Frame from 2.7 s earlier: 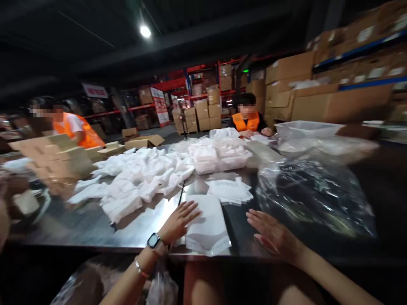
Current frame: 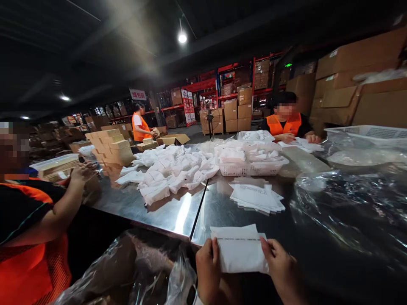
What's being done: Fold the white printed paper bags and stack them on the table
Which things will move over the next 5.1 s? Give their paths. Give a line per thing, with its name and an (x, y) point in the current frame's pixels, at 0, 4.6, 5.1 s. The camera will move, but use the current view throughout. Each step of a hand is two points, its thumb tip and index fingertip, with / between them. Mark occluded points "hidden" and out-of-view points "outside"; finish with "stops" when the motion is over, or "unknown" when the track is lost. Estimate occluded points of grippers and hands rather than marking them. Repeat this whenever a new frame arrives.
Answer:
left hand: (214, 237)/(216, 255) (227, 239)/(225, 241) (253, 208)/(249, 210)

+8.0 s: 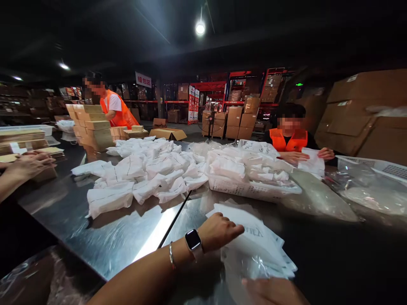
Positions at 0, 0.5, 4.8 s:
white printed paper bag: (253, 241) (252, 240) (276, 240)
left hand: (235, 234)/(234, 235) (227, 232)/(245, 227) (261, 248)/(262, 255)

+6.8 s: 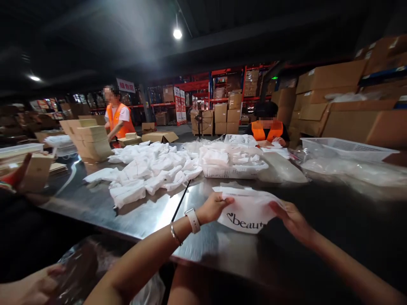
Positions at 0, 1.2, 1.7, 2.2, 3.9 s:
white printed paper bag: (248, 211) (239, 245) (240, 247) (237, 246) hidden
right hand: (266, 204)/(260, 213) (267, 247)/(264, 265) (265, 241)/(265, 258) (261, 242)/(260, 257) (246, 224)/(235, 214)

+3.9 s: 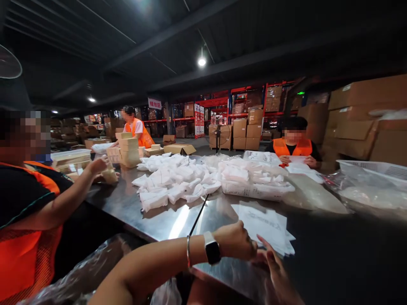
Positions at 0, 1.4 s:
left hand: (257, 248)/(254, 248) outside
right hand: (269, 248)/(256, 237) outside

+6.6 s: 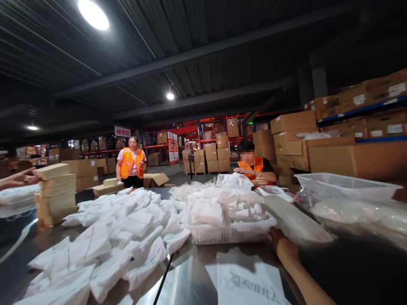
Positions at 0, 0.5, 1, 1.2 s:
large clear pack of plastic packets: (293, 220) (306, 231) outside outside
right hand: (275, 235)/(269, 232) (345, 270)/(331, 272) outside outside

